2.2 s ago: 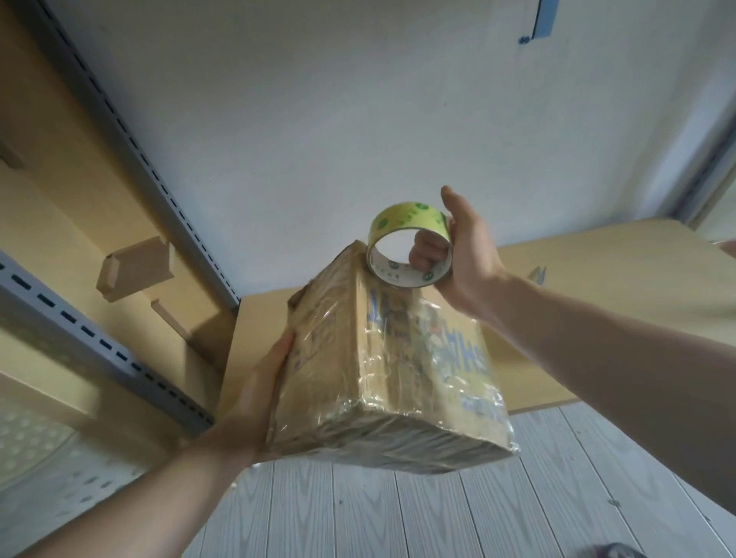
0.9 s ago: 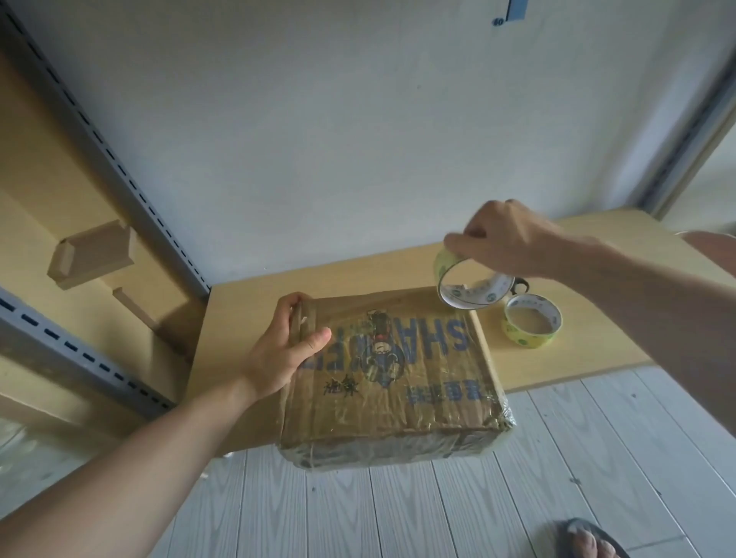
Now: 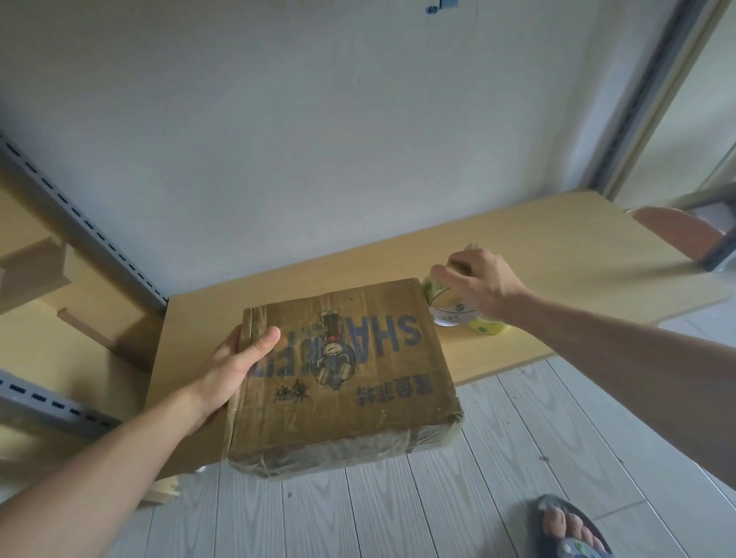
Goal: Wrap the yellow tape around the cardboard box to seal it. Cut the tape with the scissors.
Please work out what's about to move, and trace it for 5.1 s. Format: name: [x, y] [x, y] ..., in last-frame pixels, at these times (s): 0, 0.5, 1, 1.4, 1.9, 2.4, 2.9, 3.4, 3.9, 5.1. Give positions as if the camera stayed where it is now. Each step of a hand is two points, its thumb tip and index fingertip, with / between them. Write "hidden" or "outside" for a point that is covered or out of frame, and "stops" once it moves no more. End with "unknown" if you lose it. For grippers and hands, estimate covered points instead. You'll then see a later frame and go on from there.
cardboard box: [343, 374] [290, 365] [166, 388] [153, 383] [159, 379] [169, 373] [349, 384] [361, 376] stops
yellow tape roll: [452, 299] [342, 233] [82, 243] [174, 244] [318, 311] [297, 328] [284, 314] [319, 281] [342, 273] [339, 262]
left hand: [289, 328]/[281, 330] [198, 336]/[210, 347] [168, 288]/[164, 265] [160, 291]/[159, 260] [147, 280]/[166, 265] [139, 274]/[158, 277] [249, 322]/[270, 332] [307, 329]/[289, 302] [312, 331]/[293, 273] [342, 260]/[347, 254]
right hand: [435, 268]/[465, 287] [369, 181]/[360, 225] [88, 190]/[133, 241] [161, 182]/[214, 215] [307, 266]/[335, 286] [300, 275]/[321, 317] [295, 247]/[323, 296] [294, 213]/[341, 251] [352, 220]/[373, 259] [455, 270]/[471, 267]

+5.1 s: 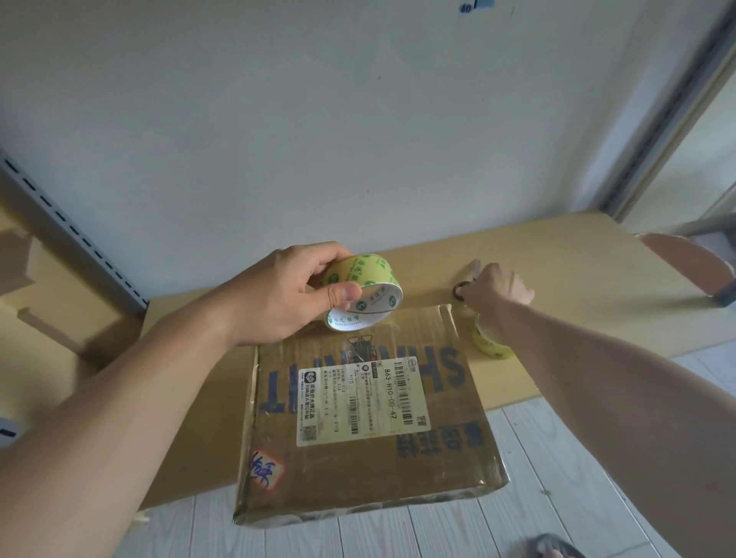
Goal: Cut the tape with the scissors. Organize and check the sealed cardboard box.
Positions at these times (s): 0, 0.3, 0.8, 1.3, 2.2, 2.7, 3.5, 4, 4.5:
cardboard box: [366, 412] [366, 412] [366, 412] [366, 412] [366, 412] [366, 412] [346, 427] [322, 397] [325, 390]
yellow tape roll: [361, 291] [356, 291] [326, 277] [306, 264] [300, 240] [225, 284] [201, 371] stops
yellow tape roll: [492, 338] [488, 306] [510, 327] [520, 407] [528, 479] stops
black-handled scissors: [469, 283] [491, 238] [498, 252] [354, 359] [303, 337] [425, 290] hidden hidden hidden
left hand: [360, 284]/[364, 276] [355, 278]/[351, 281] [318, 266]/[313, 269] [284, 249]/[287, 266] [277, 232]/[287, 244] [227, 292]/[230, 299] [302, 347]/[274, 303] [297, 329]/[271, 324] [294, 325]/[271, 323]
right hand: [466, 290]/[482, 287] [484, 263]/[487, 243] [476, 269]/[468, 265] [343, 360]/[367, 336] [308, 324]/[315, 337] [429, 290]/[436, 287] [261, 278]/[298, 313] [246, 293]/[264, 308] [279, 286]/[301, 307]

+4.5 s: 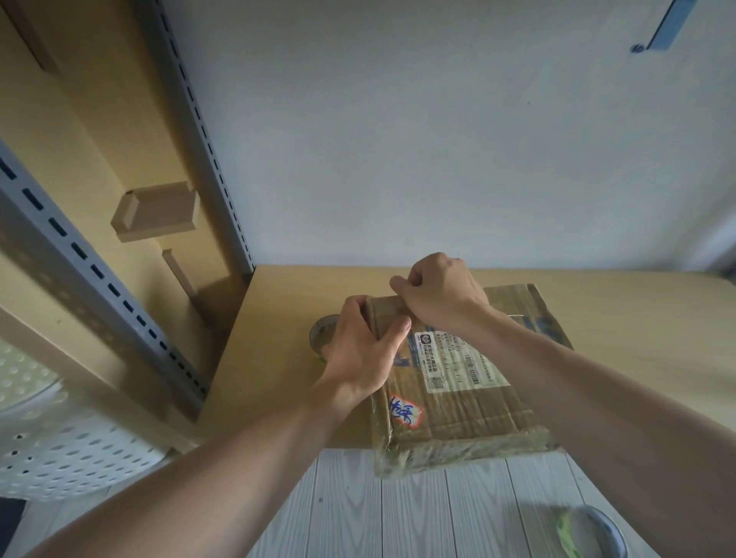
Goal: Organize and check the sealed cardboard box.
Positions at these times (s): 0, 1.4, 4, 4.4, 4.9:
left hand: [411, 315]/[382, 309] [415, 337]/[383, 312] [185, 167]/[380, 275] unknown
right hand: [400, 276]/[419, 300] [395, 288]/[432, 318] unknown

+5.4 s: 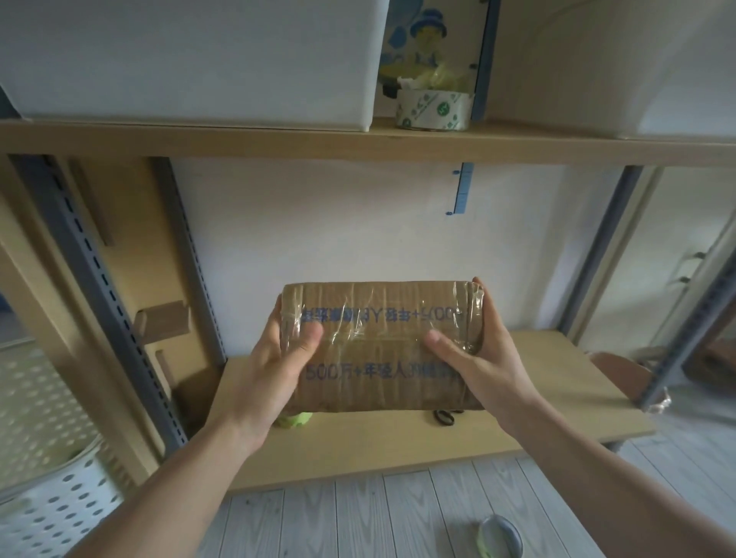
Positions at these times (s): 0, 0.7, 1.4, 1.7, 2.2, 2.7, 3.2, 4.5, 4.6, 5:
cardboard box: [382, 345] [364, 362] [378, 390] [368, 384] [376, 383] [391, 385] [388, 383] [345, 392] stops
left hand: [320, 320]/[315, 300] [339, 329]/[335, 303] [394, 406]/[391, 345] [379, 394]/[354, 342] [375, 380]/[353, 342] [374, 369]/[360, 339] [389, 377]/[375, 370] [312, 360]/[299, 388] [317, 360]/[301, 385] [332, 392]/[310, 393]
right hand: [432, 325]/[467, 276] [389, 383]/[418, 348] [400, 439]/[398, 419] [377, 374]/[393, 364] [387, 371]/[403, 375] [418, 370]/[414, 380] [437, 357]/[433, 356] [378, 361]/[398, 365] [377, 366]/[398, 367] [376, 398]/[391, 385]

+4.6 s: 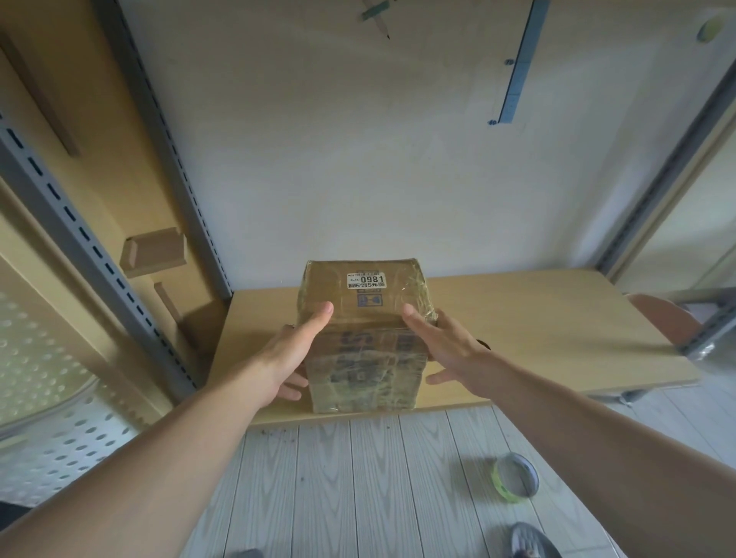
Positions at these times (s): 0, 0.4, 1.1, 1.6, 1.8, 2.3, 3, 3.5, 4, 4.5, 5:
cardboard box: [365, 335] [365, 334] [404, 308] [409, 282] [413, 285] [414, 291] [400, 304] [394, 291] [417, 288] [392, 310] [379, 364]
left hand: [333, 299]/[314, 326] [350, 336]/[324, 335] [397, 321]/[334, 234] [390, 285]/[335, 219] [384, 286]/[343, 217] [385, 291]/[341, 230] [381, 277]/[346, 246] [322, 245]/[336, 247] [401, 320]/[361, 233] [356, 298]/[356, 290] [342, 369]/[315, 362]
right hand: [404, 307]/[425, 308] [401, 343]/[418, 329] [457, 274]/[465, 284] [430, 283]/[495, 214] [452, 273]/[501, 218] [422, 289]/[490, 220] [410, 265]/[464, 253] [457, 263]/[444, 269] [488, 263]/[454, 283] [448, 320]/[436, 311] [425, 382]/[419, 370]

